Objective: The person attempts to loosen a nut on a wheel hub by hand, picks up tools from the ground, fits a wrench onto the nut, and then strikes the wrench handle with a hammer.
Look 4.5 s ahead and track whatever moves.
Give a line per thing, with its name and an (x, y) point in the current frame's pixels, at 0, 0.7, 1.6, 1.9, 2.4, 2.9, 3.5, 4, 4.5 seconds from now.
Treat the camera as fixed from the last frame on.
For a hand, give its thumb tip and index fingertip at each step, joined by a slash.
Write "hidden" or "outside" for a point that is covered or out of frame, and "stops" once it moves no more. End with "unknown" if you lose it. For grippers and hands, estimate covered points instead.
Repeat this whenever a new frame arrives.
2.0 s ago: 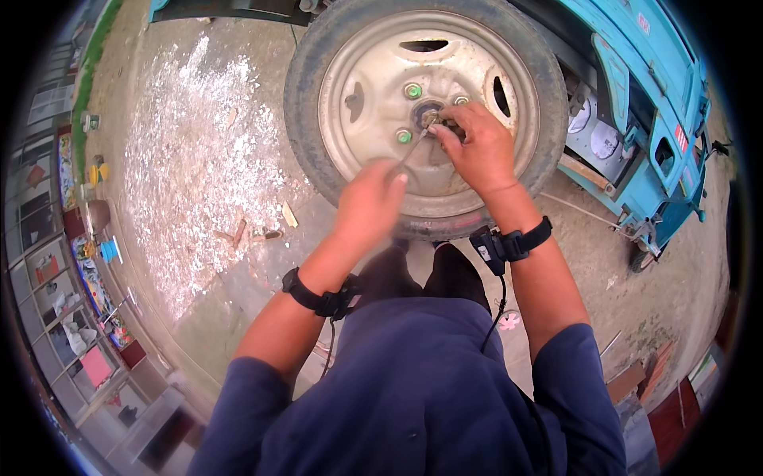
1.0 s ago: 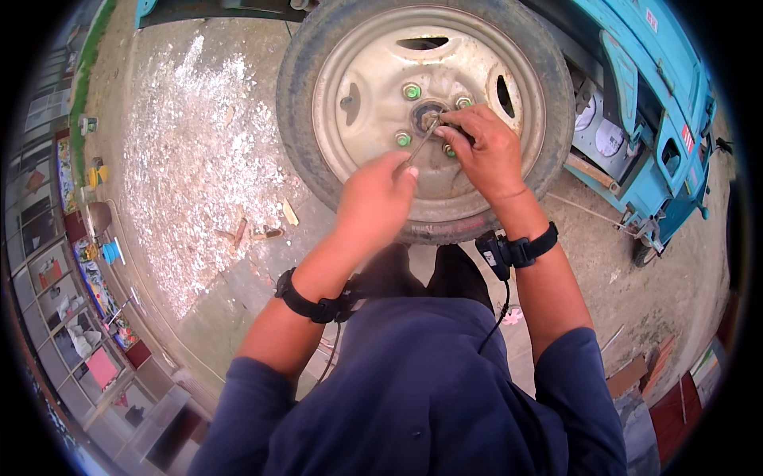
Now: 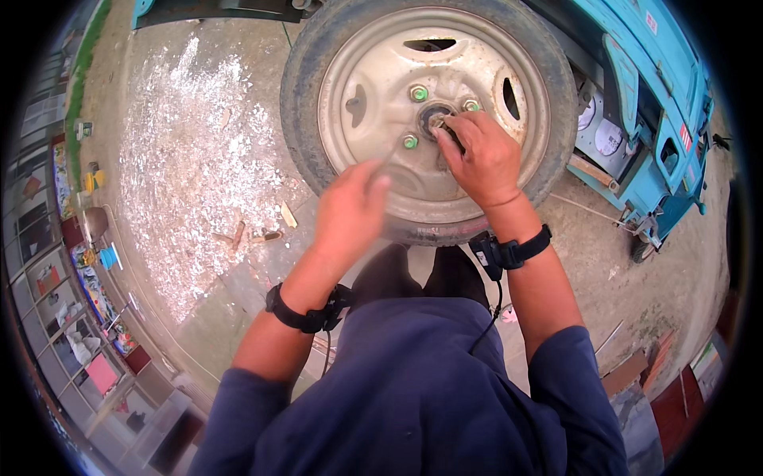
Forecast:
red-handled screwdriver: (379, 170) (378, 170) (387, 167) (383, 172) (387, 180) (388, 180) (376, 185) (339, 192) (304, 199)
left hand: (384, 180)/(377, 164) (382, 181)/(375, 164) (389, 179)/(383, 161) (388, 183)/(383, 164) (392, 192)/(386, 171) (391, 192)/(383, 172) (380, 195)/(373, 175) (334, 208)/(329, 186) (305, 219)/(302, 200)
right hand: (442, 131)/(450, 121) (455, 119)/(464, 122) (458, 105)/(477, 111) (460, 117)/(461, 107) (465, 107)/(457, 101) (461, 114)/(454, 109) (440, 136)/(447, 142) (446, 124)/(450, 136) (443, 155)/(449, 165)

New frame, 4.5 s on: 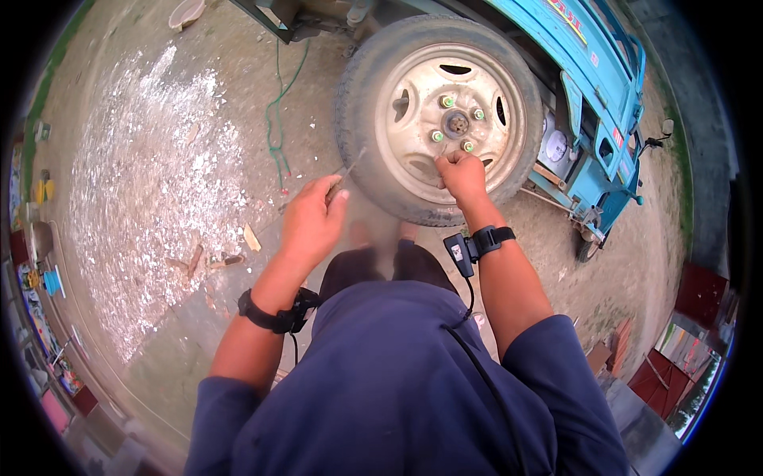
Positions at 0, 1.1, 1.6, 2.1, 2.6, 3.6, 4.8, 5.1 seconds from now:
red-handled screwdriver: (342, 177) (359, 369) (375, 413) (363, 435) (346, 419) (325, 395) stops
left hand: (344, 195)/(336, 180) (365, 369)/(362, 365) (380, 415)/(380, 411) (369, 437)/(368, 434) (338, 442)/(340, 439) (329, 398)/(327, 396) (337, 414)/(335, 416) (341, 411)/(338, 414)
right hand: (440, 158)/(444, 167) (370, 357)/(369, 348) (337, 408)/(336, 402) (312, 433)/(310, 428) (284, 424)/(284, 419) (305, 394)/(305, 390) (308, 387)/(308, 384) (312, 389)/(312, 386)

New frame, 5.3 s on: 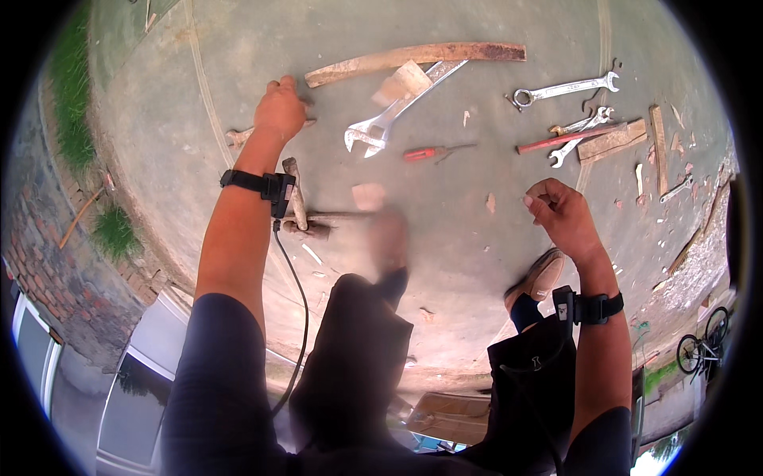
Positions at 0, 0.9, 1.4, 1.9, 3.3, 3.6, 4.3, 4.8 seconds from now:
rusty open-end wrench: (269, 130) (349, 145) (529, 217) (561, 243) outside outside outside (582, 474)
large silver adjustable wrench: (399, 108) (399, 108) (400, 95) (436, 176) outside outside outside (517, 472)
long curved wooden slat: (415, 54) (415, 54) (415, 54) (496, 91) hidden hidden hidden hidden
small flat wood block: (402, 83) (402, 83) (402, 83) (468, 113) hidden hidden hidden hidden
left hand: (302, 109)/(289, 91) (243, 92)/(248, 93) (382, 133)/(364, 113) (417, 230)/(398, 207) outside outside outside (593, 466)/(596, 465)
right hand: (529, 201)/(532, 201) (496, 244)/(512, 190) (542, 263)/(532, 243) (559, 295)/(554, 255) outside outside outside (521, 474)/(520, 470)

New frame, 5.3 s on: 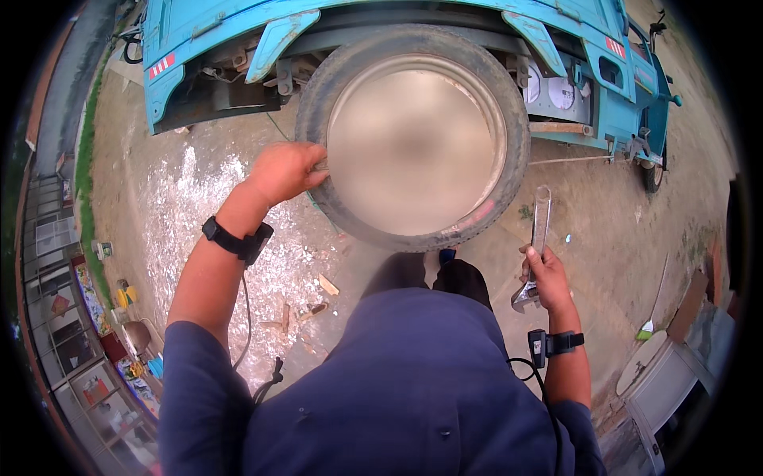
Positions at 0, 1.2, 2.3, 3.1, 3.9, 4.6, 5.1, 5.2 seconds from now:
rusty open-end wrench: hidden (380, 198) (387, 202) (404, 199) (410, 202) (416, 196) (412, 209) (411, 209)
large silver adjustable wrench: (536, 248) (518, 193) (538, 182) (423, 257) (411, 248) (420, 243) (367, 274) (363, 273)
left hand: (324, 175)/(320, 161) (378, 222)/(360, 221) (388, 227)/(369, 224) (379, 237)/(378, 231) (387, 258)/(380, 253) (439, 294)/(441, 283) (402, 314)/(403, 304) (398, 314)/(398, 303)
right hand: (529, 247)/(522, 252) (501, 184)/(504, 196) (523, 173)/(522, 182) (412, 243)/(401, 256) (407, 246)/(394, 256) (416, 243)/(401, 254) (403, 258)/(396, 243) (400, 258)/(398, 229)

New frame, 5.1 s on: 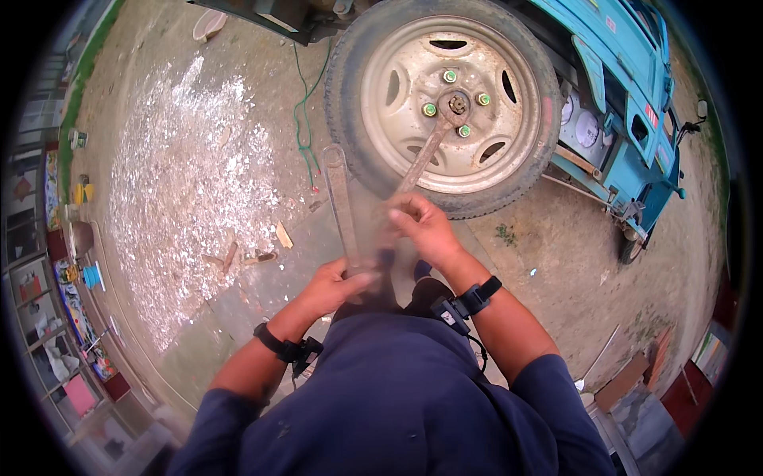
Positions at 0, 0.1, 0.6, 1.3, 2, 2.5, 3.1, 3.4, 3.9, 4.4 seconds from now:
rusty open-end wrench: (417, 169) (418, 168) (417, 172) (421, 171) (427, 168) (420, 161) (409, 158) (404, 170) (472, 220) (481, 241)
large silver adjustable wrench: (346, 220) (342, 219) (338, 215) (338, 202) (308, 215) (333, 256) (338, 252) (335, 249) (314, 228) (331, 238)
left hand: (371, 276)/(372, 266) (366, 274)/(368, 264) (359, 272)/(361, 263) (351, 261)/(353, 254) (322, 261)/(321, 251) (352, 278)/(352, 271) (357, 273)/(358, 264) (355, 271)/(353, 261) (338, 260)/(331, 262) (354, 262)/(350, 255)
right hand: (391, 214)/(387, 199) (389, 214)/(395, 185) (389, 211)/(422, 172) (395, 193)/(395, 194) (407, 178)/(417, 169) (402, 171)/(411, 163) (384, 170)/(395, 168) (393, 196)/(395, 184) (475, 236)/(473, 231) (491, 258)/(489, 256)

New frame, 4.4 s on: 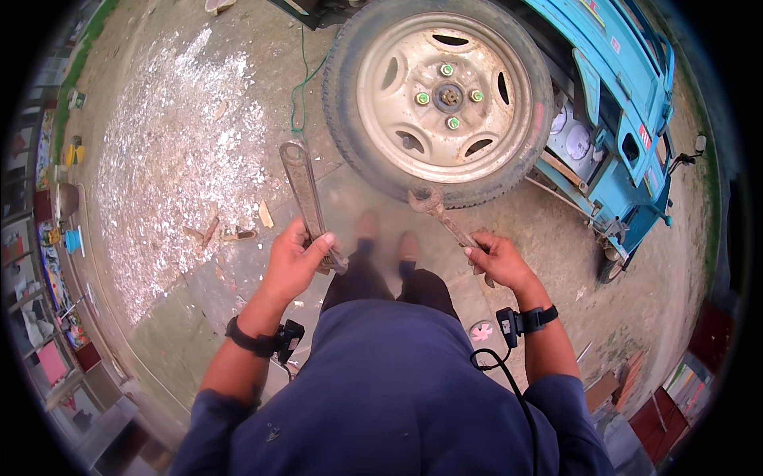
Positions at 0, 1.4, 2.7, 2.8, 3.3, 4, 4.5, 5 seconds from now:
rusty open-end wrench: (460, 234) (441, 265) (330, 331) (326, 339) (299, 372) (290, 347) (310, 334) (304, 343)
large silver adjustable wrench: (311, 211) (297, 293) (396, 428) (386, 429) (329, 437) (301, 381) (298, 361) (298, 361)
left hand: (331, 237)/(328, 230) (309, 293)/(307, 297) (408, 420)/(418, 421) (399, 421)/(408, 423) (341, 430)/(349, 431) (314, 383)/(315, 383) (296, 365)/(294, 365) (288, 366)/(289, 367)
right hand: (468, 252)/(467, 251) (453, 287)/(439, 269) (332, 338)/(331, 324) (327, 346)/(327, 333) (298, 376)/(301, 372) (298, 352)/(296, 349) (323, 344)/(322, 339) (308, 347)/(309, 341)

